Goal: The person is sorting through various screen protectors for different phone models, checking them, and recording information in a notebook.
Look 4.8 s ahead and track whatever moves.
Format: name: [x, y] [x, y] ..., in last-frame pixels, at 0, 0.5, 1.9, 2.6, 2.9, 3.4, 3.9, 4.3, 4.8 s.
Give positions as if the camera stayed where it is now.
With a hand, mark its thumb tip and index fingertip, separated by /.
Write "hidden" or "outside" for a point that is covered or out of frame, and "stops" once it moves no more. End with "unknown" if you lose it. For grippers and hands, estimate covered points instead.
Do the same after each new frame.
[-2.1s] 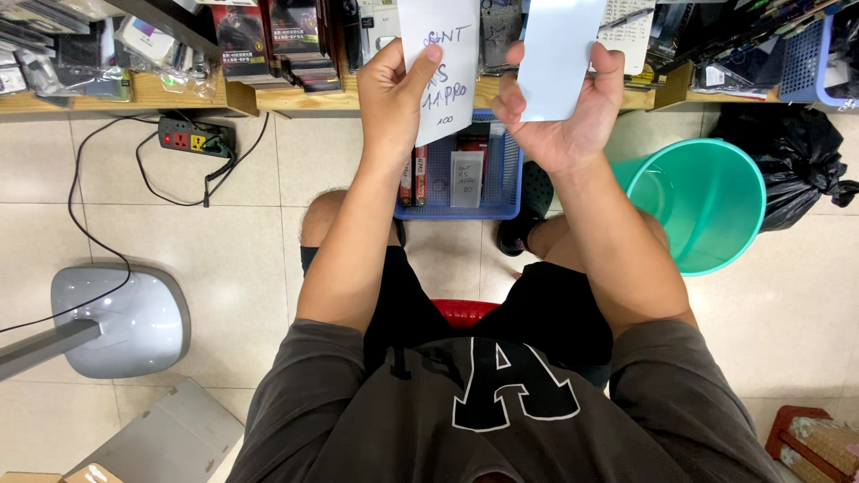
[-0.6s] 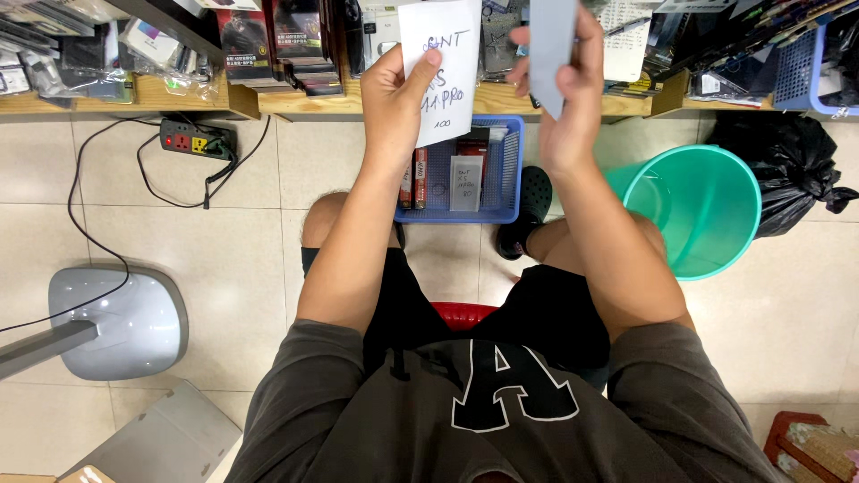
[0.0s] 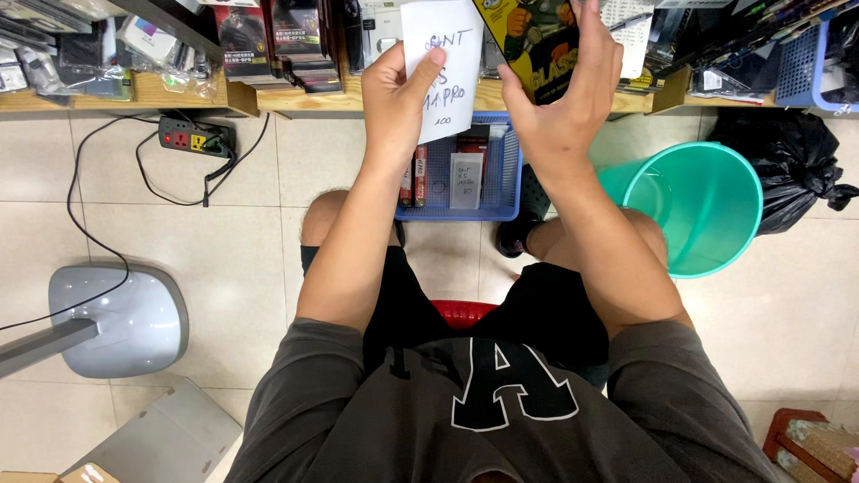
white paper sleeve marked 100: [444, 67] [453, 68] [497, 95] [506, 102] [509, 99] [494, 125] [503, 130] [506, 121] [504, 148]
glass screen protector: [534, 43] [558, 38] [571, 44] [577, 32] [579, 30] [547, 34] [542, 41] [540, 45] [546, 56]
left hand: [440, 53]/[442, 59] [452, 65]/[447, 74] [500, 95]/[493, 101] [502, 110]/[497, 112] [502, 111]/[491, 115] [505, 99]/[476, 121] [507, 106]/[498, 122] [505, 108]/[474, 132] [514, 125]/[474, 142]
right hand: [505, 57]/[591, 11] [522, 55]/outside [548, 42]/[681, 9] [535, 40]/[668, 7] [544, 35]/[665, 5] [506, 60]/[611, 3] [607, 13]/outside [596, 16]/[589, 7] [601, 9]/[608, 43]

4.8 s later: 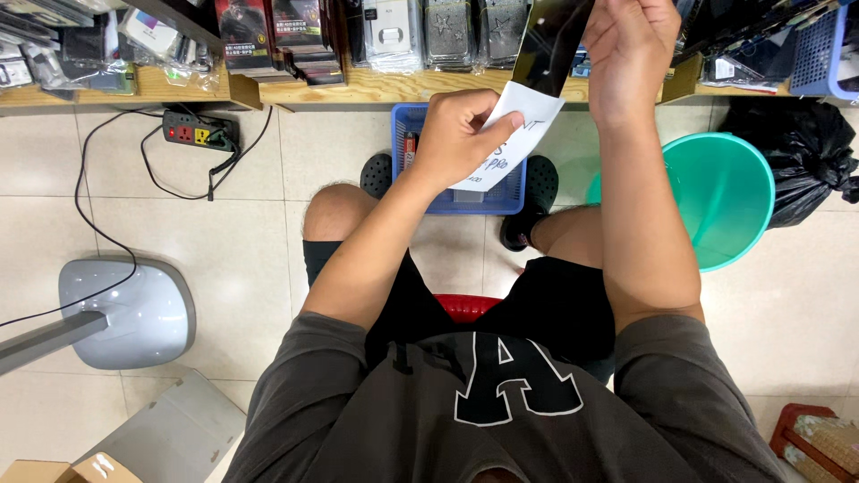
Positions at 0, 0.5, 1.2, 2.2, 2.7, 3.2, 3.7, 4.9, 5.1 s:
white paper sleeve marked 100: [507, 138] [511, 137] [508, 138] [452, 76] [451, 79] [436, 88] hidden [381, 64] [381, 59]
stack of white sleeves marked 80: [468, 196] [468, 196] [468, 196] [468, 196] [468, 196] [468, 196] [468, 196] [402, 17] outside
left hand: [518, 115]/[476, 133] [516, 119]/[497, 135] [517, 115]/[502, 132] [430, 39]/[433, 39] [428, 37]/[430, 45] [412, 39]/[401, 62] unknown
right hand: outside/[616, 28] [632, 0]/[638, 5] [625, 6]/outside [698, 442]/[709, 439] [649, 457]/[692, 454] [752, 282]/[811, 210] [476, 160]/[485, 166] [474, 68]/[478, 48] [432, 52]/[438, 18]

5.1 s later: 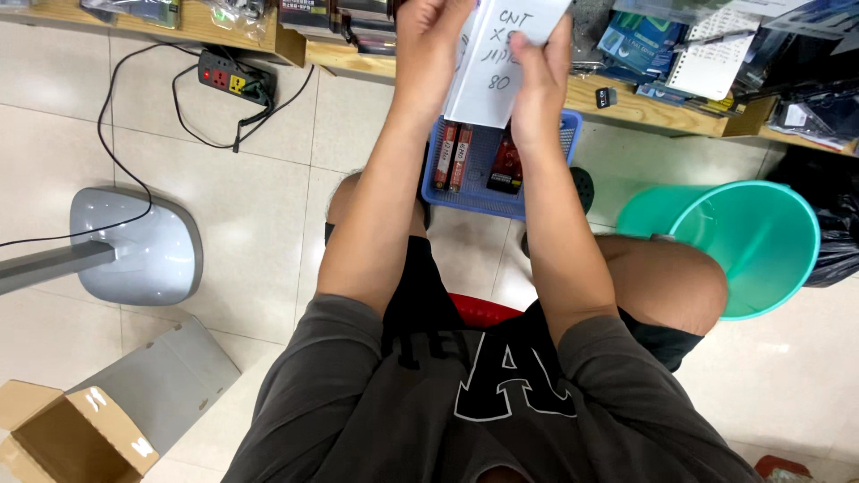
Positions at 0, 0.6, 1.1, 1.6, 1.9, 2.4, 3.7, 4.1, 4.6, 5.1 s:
stack of white sleeves marked 80: [505, 56] [453, 62] [452, 33] [460, 105] [467, 164] [541, 147] [486, 132] [473, 99] [456, 88] [472, 106]
red screen protector box with gorilla art: [506, 165] [506, 165] [507, 135] [505, 173] hidden hidden [621, 298] [594, 289] [561, 290] [538, 315]
left hand: outside/[480, 13] [461, 33]/[472, 23] [409, 4]/outside unknown
right hand: [514, 47]/[528, 10] [549, 113]/[554, 108] [500, 146]/[517, 141] [564, 55]/[559, 46] [619, 68]/[608, 39] [580, 87]/[601, 24] [562, 122]/[564, 91] [551, 137]/[548, 98] [551, 155]/[544, 128] [554, 172]/[526, 143]

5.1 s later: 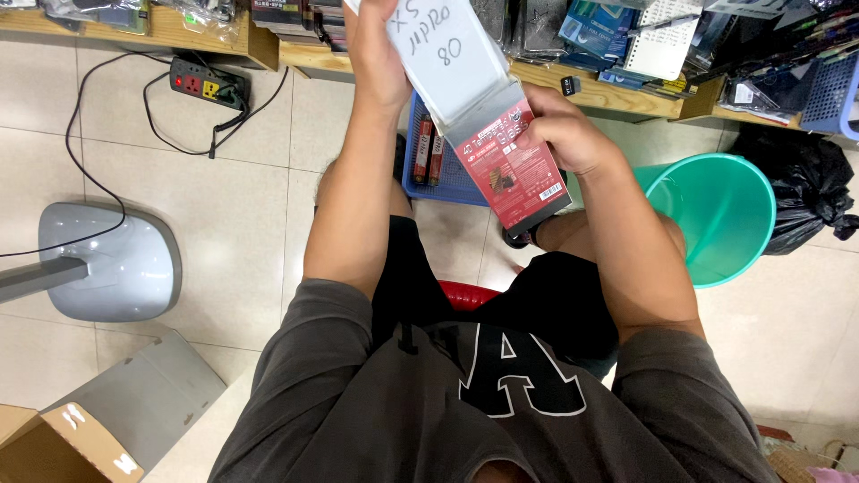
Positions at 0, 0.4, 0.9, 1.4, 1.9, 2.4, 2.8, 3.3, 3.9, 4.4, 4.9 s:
stack of white sleeves marked 80: [440, 44] [448, 52] [531, 43] hidden hidden hidden hidden hidden hidden hidden hidden
red screen protector box with gorilla art: [509, 161] [498, 149] [522, 101] [538, 85] [527, 104] [527, 104] [527, 119] [532, 128] [545, 75] [542, 89] [548, 16]
left hand: [388, 1]/outside [403, 7]/outside [478, 60]/outside [530, 65]/[527, 3] [530, 64]/outside [531, 77]/[545, 3] [540, 54]/[543, 24] [530, 69]/[533, 43] [558, 36]/[554, 18] [556, 33]/[544, 30] [541, 2]/outside
right hand: [526, 140]/[497, 116] [508, 130]/[500, 108] [540, 95]/[545, 44] [560, 70]/outside [597, 53]/[598, 43] [590, 48]/[594, 34] [571, 59]/[569, 50] [575, 71]/[586, 45] [586, 41]/[584, 30] [578, 49]/[579, 27] outside

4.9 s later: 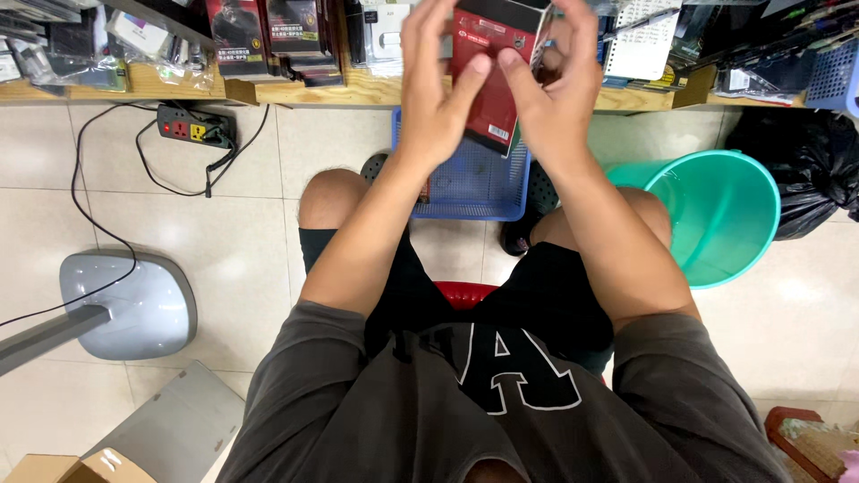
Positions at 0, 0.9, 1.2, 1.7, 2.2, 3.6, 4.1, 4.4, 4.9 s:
red screen protector box with gorilla art: [491, 74] [454, 104] [456, 103] [459, 114] [364, 255] [326, 302] stops
white spiral notebook: [642, 39] [642, 39] [642, 39] [650, 37] [620, 253] [491, 469] [476, 452] [460, 447] [461, 419]
black and clear pen: [643, 21] [643, 21] [649, 62] [660, 140] [674, 238] [522, 410] outside outside [545, 441]
left hand: [481, 60]/outside [385, 18]/[493, 7] [389, 13]/[489, 10] [395, 20]/[495, 18] [314, 211]/[349, 167] [367, 305]/[371, 265] [423, 340]/[534, 251] [410, 334]/[536, 258] [424, 315]/[512, 298]
right hand: [504, 52]/outside [629, 80]/[629, 41] [610, 79]/[633, 7] [649, 57]/[645, 59] [651, 222]/[659, 215] [518, 382]/[509, 364] outside/[565, 480] outside [505, 423]/[530, 418]

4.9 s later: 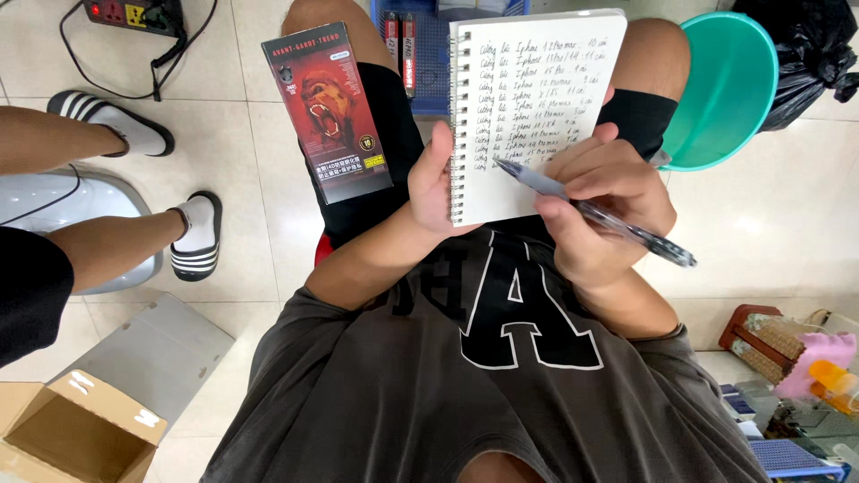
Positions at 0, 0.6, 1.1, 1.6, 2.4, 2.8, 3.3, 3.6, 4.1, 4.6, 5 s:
black and clear pen: [596, 213] [559, 249] [549, 251] [551, 257] [556, 259] [557, 259] [561, 254] [561, 254] [572, 258] [568, 255] [576, 253]
left hand: [440, 126]/[540, 101] [430, 121]/[501, 85] [428, 121]/[509, 90] [430, 126]/[507, 97] stops
right hand: [550, 201]/[577, 195] [487, 204]/[496, 203] [489, 202]/[492, 203] [487, 207]/[490, 210] [492, 204]/[498, 211] [494, 203]/[502, 211] [497, 202]/[504, 209] [493, 205]/[497, 209] [505, 204]/[510, 210] [500, 202]/[509, 212] [507, 199]/[516, 211]

